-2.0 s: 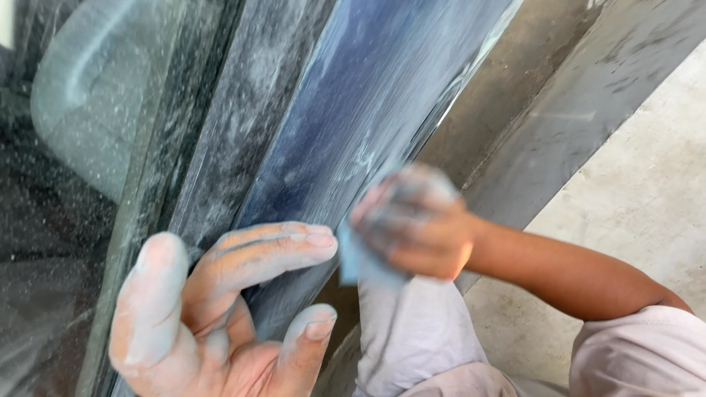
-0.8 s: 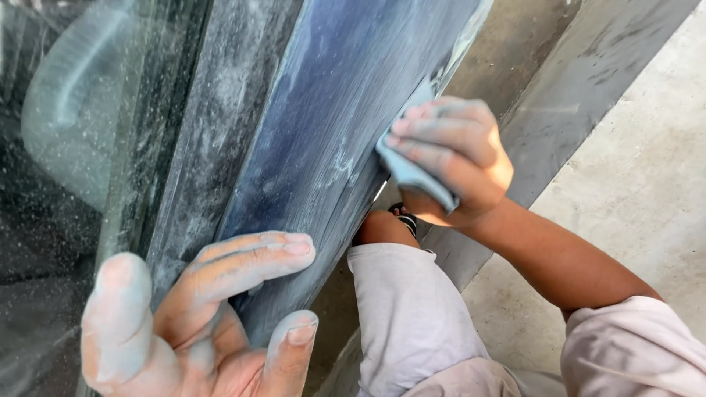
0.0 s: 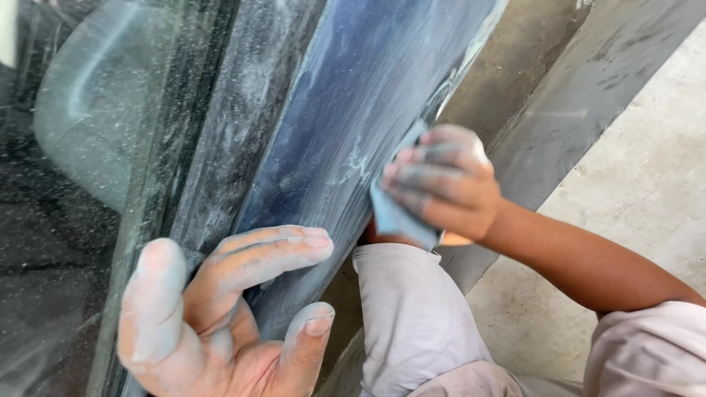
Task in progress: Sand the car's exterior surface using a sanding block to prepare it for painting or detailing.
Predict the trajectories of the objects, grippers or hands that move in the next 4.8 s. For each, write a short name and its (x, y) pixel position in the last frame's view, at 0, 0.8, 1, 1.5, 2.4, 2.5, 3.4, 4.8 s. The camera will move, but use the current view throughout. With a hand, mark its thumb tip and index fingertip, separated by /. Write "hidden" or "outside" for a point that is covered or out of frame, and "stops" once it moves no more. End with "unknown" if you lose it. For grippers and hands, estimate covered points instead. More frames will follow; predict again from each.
folded blue-grey sandpaper: (397, 207) (366, 257) (366, 253) (374, 247) (372, 243) (391, 222) (471, 242) outside
left hand: (315, 311)/(140, 256) (311, 315)/(132, 257) (312, 313)/(138, 258) (317, 310)/(143, 251) (316, 311)/(145, 251) (312, 313)/(143, 242) (368, 269)/(316, 195) (403, 298)/(414, 202)
right hand: (388, 209)/(380, 200) (373, 231)/(366, 226) (373, 220)/(365, 218) (373, 232)/(367, 220) (381, 211)/(380, 203) (370, 214)/(367, 214) (428, 243)/(437, 243) outside

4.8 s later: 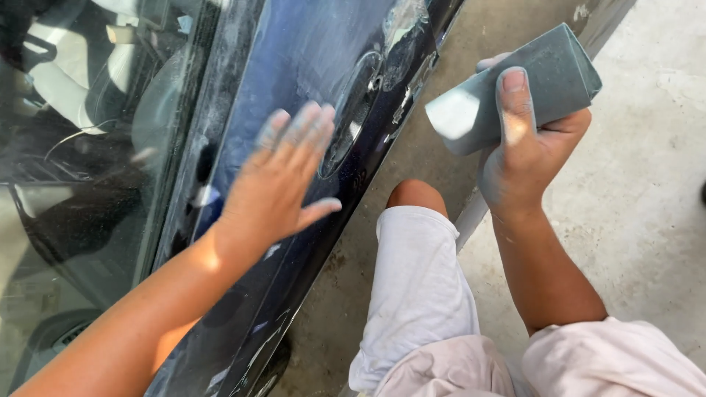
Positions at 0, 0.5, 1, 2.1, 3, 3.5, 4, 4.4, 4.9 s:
folded blue-grey sandpaper: (513, 94) (495, 96) (486, 98) (427, 107) (341, 120) (306, 182) (308, 167) (307, 173) (333, 130)
left hand: (339, 200)/(327, 115) (344, 206)/(330, 119) (344, 211)/(328, 123) (329, 217)/(314, 139) (230, 163)/(221, 141) (237, 157)/(236, 140) (253, 147)/(253, 131) stops
right hand: (512, 80)/(494, 83) (488, 79)/(472, 91) (476, 80)/(462, 87) (410, 100)/(439, 90) (327, 95)/(352, 94) (290, 181)/(305, 103) (294, 170)/(310, 92) (295, 174)/(308, 102) (317, 114)/(335, 104)

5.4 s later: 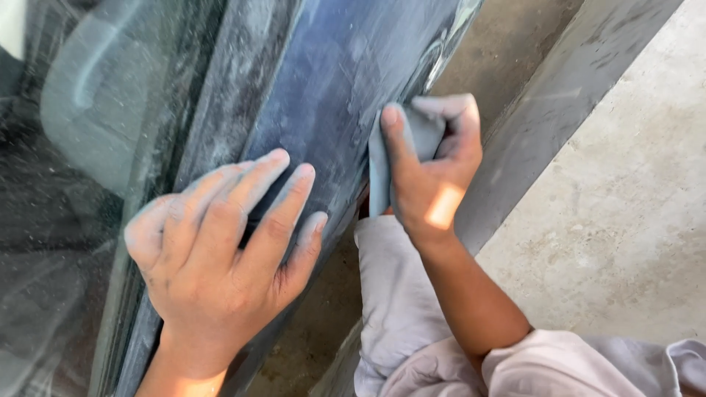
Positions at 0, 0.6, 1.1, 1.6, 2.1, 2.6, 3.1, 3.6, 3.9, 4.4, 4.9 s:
folded blue-grey sandpaper: (402, 146) (398, 152) (386, 161) (384, 166) (414, 132) (398, 158) (704, 134) (524, 161) (384, 195) (407, 130) (379, 181)
left hand: (317, 211)/(309, 171) (319, 211)/(310, 174) (321, 211)/(310, 174) (322, 210)/(313, 174) (327, 214)/(316, 178) (332, 213)/(319, 174) (407, 211)/(418, 124) (402, 201)/(360, 91) (355, 180)/(303, 86) (346, 192)/(310, 117) (344, 185)/(303, 109)
right hand: (387, 118)/(410, 122) (390, 119)/(412, 127) (383, 127)/(406, 133) (387, 127)/(408, 137) (405, 103)/(426, 118) (400, 116)/(422, 129) outside (542, 119)/(541, 128) (372, 164)/(398, 184) (396, 106)/(411, 144) (372, 140)/(379, 161)

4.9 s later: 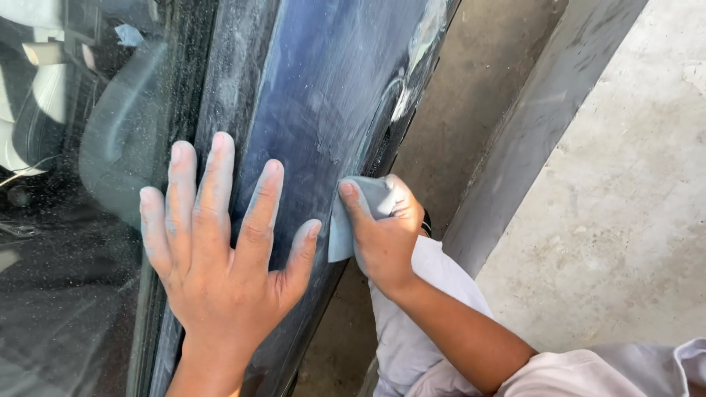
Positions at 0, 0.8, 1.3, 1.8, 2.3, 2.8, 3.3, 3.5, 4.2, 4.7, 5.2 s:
folded blue-grey sandpaper: (360, 210) (367, 181) (368, 182) (371, 182) (368, 193) (372, 188) (373, 172) (363, 196) (371, 170) (367, 178) (355, 204)
left hand: (314, 221)/(274, 161) (311, 225)/(271, 164) (315, 222)/(271, 164) (333, 235)/(304, 190) (334, 230)/(302, 183) (335, 228)/(302, 181) (334, 231)/(299, 185) (334, 232)/(298, 185) (332, 230)/(300, 185) (331, 234)/(296, 188) (332, 235)/(291, 183)
right hand: (349, 174)/(359, 191) (347, 152)/(391, 192) (347, 150)/(390, 187) (349, 158)/(390, 192) (350, 160)/(393, 196) (352, 147)/(397, 182) (347, 144)/(393, 179) (341, 165)/(382, 197) (348, 144)/(379, 176) (340, 152)/(380, 185) (332, 168)/(374, 199)

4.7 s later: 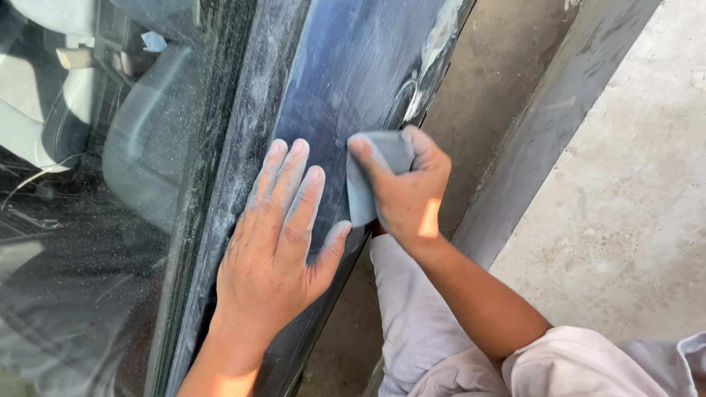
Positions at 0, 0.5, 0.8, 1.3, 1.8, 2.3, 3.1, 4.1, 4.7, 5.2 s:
folded blue-grey sandpaper: (377, 168) (366, 192) (366, 178) (374, 155) (385, 142) (384, 137) (383, 142) (375, 162) (392, 120) (420, 85)
left hand: (344, 217)/(314, 171) (345, 217)/(309, 166) (344, 216)/(302, 166) stops
right hand: (352, 143)/(390, 174) (345, 158)/(385, 187) (346, 143)/(392, 175) (353, 128)/(405, 165) (356, 118)/(410, 153) (349, 130)/(410, 151) (348, 135)/(406, 158) (347, 136)/(403, 157) (356, 112)/(418, 141) (401, 65)/(434, 109)

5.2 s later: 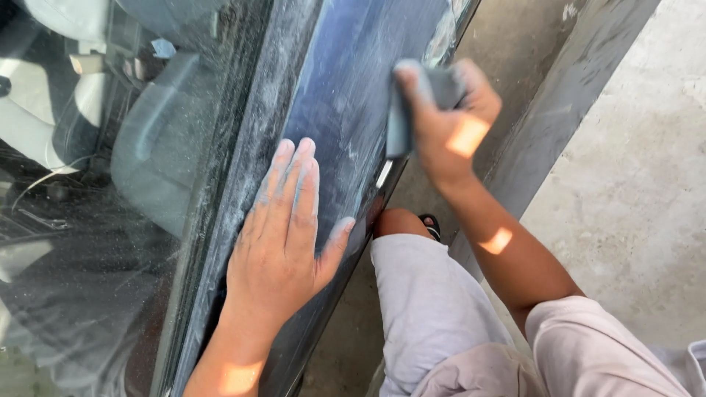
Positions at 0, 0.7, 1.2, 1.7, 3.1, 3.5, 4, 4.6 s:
folded blue-grey sandpaper: (419, 101) (518, 141) (462, 133) (412, 154) (381, 178) (361, 204) (361, 201) (378, 157)
left hand: (352, 221)/(312, 171) (389, 219)/(372, 158) (386, 215)/(366, 150) (375, 209)/(362, 157) (349, 223)/(297, 160) (347, 224)/(298, 162) (348, 227)/(288, 167) (345, 228)/(286, 168)
right hand: (402, 83)/(433, 123) (554, 101)/(538, 107) (466, 117)/(472, 114) (401, 159)/(399, 146) (376, 192)/(367, 153) (349, 198)/(347, 169) (350, 188)/(346, 170) (362, 168)/(352, 149)

